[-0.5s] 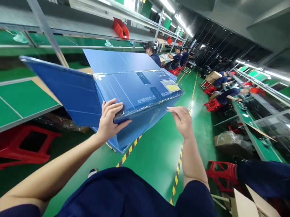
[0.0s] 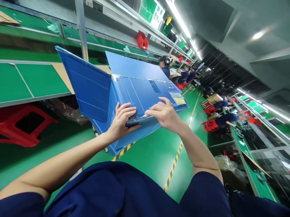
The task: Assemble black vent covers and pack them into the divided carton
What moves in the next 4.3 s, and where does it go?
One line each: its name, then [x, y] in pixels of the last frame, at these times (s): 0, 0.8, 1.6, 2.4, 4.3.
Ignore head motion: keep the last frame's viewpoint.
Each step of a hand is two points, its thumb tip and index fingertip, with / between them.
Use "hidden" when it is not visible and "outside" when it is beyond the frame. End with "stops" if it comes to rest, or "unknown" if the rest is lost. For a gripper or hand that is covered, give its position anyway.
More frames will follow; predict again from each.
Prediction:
blue corrugated plastic box: [129, 102] [136, 100] [137, 100] [138, 99] [132, 109]
silver utility knife: [145, 116] [173, 107] [170, 107] [172, 105] [159, 90]
left hand: [139, 125]/[137, 113] [136, 128]/[134, 116] [134, 127]/[132, 115] [134, 126]/[133, 114] [151, 105]/[149, 101]
right hand: [154, 111]/[145, 114] [179, 102]/[177, 106] [176, 102]/[169, 105] [179, 101]/[172, 103] [157, 91]/[157, 87]

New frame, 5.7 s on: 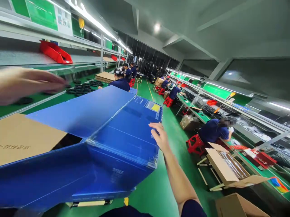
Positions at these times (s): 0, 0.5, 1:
blue corrugated plastic box: [106, 142] [140, 134] [153, 132]

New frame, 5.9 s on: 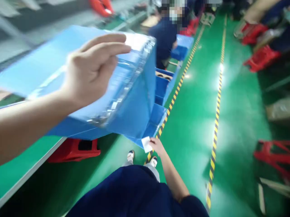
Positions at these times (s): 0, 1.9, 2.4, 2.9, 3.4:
blue corrugated plastic box: [109, 87] [109, 87] [109, 87] [109, 87] [105, 96]

